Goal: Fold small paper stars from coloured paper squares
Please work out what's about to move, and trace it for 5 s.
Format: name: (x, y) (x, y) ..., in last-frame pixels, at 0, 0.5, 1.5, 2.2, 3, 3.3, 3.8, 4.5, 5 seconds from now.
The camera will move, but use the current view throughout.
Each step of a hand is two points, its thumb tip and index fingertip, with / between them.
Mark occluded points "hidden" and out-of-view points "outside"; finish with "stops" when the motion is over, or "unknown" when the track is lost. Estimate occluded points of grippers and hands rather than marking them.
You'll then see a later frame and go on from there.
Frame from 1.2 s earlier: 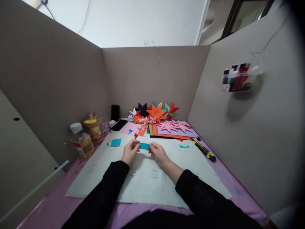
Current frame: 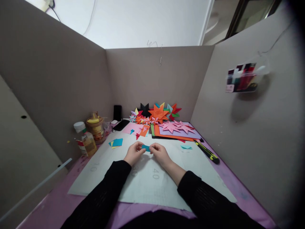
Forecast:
left hand: (146, 149)/(144, 145) (146, 153)/(146, 149) (145, 154)/(146, 154) (142, 154)/(146, 152) (146, 152)/(146, 149) (144, 150)/(143, 147) (147, 156)/(144, 153) (146, 150)/(143, 144) (145, 148)/(143, 142)
right hand: (150, 147)/(150, 150) (152, 145)/(154, 149) (148, 150)/(149, 152) (148, 148)/(150, 151) (149, 147)/(151, 149) (148, 149)/(148, 148) (147, 150)/(145, 149) (151, 154)/(145, 152) (149, 149)/(150, 149)

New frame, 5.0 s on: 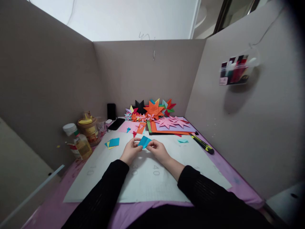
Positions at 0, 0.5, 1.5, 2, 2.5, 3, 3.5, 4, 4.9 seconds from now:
blue paper square: (145, 142) (146, 142) (146, 143) (146, 143) (146, 142) (145, 141) (152, 134) (151, 138) (152, 135)
left hand: (144, 146)/(141, 140) (147, 148)/(144, 143) (149, 149)/(145, 145) (148, 148)/(144, 145) (148, 147)/(144, 144) (147, 146)/(143, 143) (152, 142)/(149, 138) (153, 143)/(152, 144) (152, 144)/(151, 146)
right hand: (147, 147)/(148, 147) (148, 146)/(151, 147) (149, 146)/(151, 146) (149, 145)/(150, 146) (148, 145)/(152, 137) (151, 139)/(154, 145) (154, 136)/(158, 141) stops

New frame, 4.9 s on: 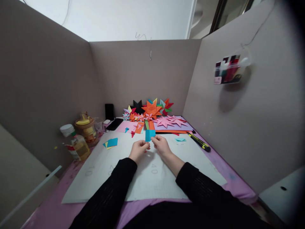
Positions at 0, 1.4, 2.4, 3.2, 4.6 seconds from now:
blue paper square: (150, 135) (147, 141) (147, 139) (147, 138) (145, 136)
left hand: (150, 144)/(149, 145) (146, 148)/(148, 144) (148, 145)/(148, 145) (147, 142)/(145, 143) (146, 140)/(143, 142)
right hand: (152, 137)/(155, 142) (151, 143)/(151, 140) stops

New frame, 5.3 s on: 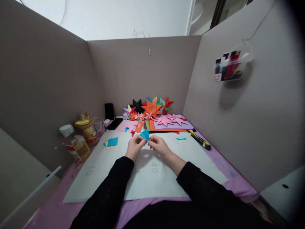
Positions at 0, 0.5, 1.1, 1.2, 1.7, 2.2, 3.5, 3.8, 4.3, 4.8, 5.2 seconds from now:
blue paper square: (145, 135) (147, 150) (148, 153) stops
left hand: (145, 140)/(144, 141) (146, 153)/(145, 152) (147, 156)/(147, 158) (148, 155)/(147, 158) (146, 156)/(147, 155) (145, 154)/(144, 156) (144, 153)/(143, 154) stops
right hand: (149, 141)/(150, 142) (150, 152)/(149, 151) (152, 157)/(151, 158) (152, 157)/(150, 158) (151, 155)/(150, 155) (150, 153)/(149, 154) (149, 152)/(150, 154) (149, 152)/(150, 154) (149, 152)/(150, 154) (148, 153)/(148, 152) (148, 153)/(148, 151)

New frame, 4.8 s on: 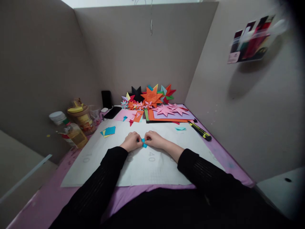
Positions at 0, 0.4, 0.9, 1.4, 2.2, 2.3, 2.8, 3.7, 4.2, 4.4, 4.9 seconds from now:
left hand: (142, 143)/(140, 142) (142, 143)/(141, 143) (141, 145)/(147, 146) (144, 150)/(148, 153) (136, 144)/(137, 147) (137, 145)/(140, 146) (141, 149)/(146, 148) (141, 148)/(146, 147) (140, 147)/(145, 147) (140, 147)/(146, 147) (138, 146)/(145, 141)
right hand: (146, 142)/(146, 141) (145, 143)/(146, 141) (146, 144)/(146, 139) (146, 143)/(146, 140) (146, 143)/(146, 140) (146, 143)/(146, 140) (146, 143)/(146, 139) (151, 148)/(146, 151) (150, 149)/(144, 150) (150, 149)/(144, 150) (153, 141)/(150, 141)

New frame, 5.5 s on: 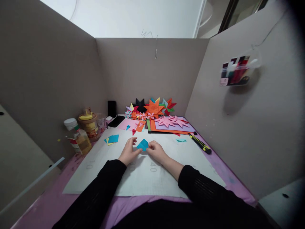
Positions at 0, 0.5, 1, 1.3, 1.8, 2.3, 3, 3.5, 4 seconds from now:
left hand: (141, 149)/(139, 139) (142, 150)/(142, 145) (143, 146)/(141, 140) stops
right hand: (148, 149)/(149, 150) (147, 149)/(147, 147) (148, 148)/(146, 147) (147, 149)/(145, 148) (147, 147)/(149, 144) (146, 148)/(150, 143) (146, 147)/(148, 150) (145, 148)/(148, 152) (145, 150)/(147, 152)

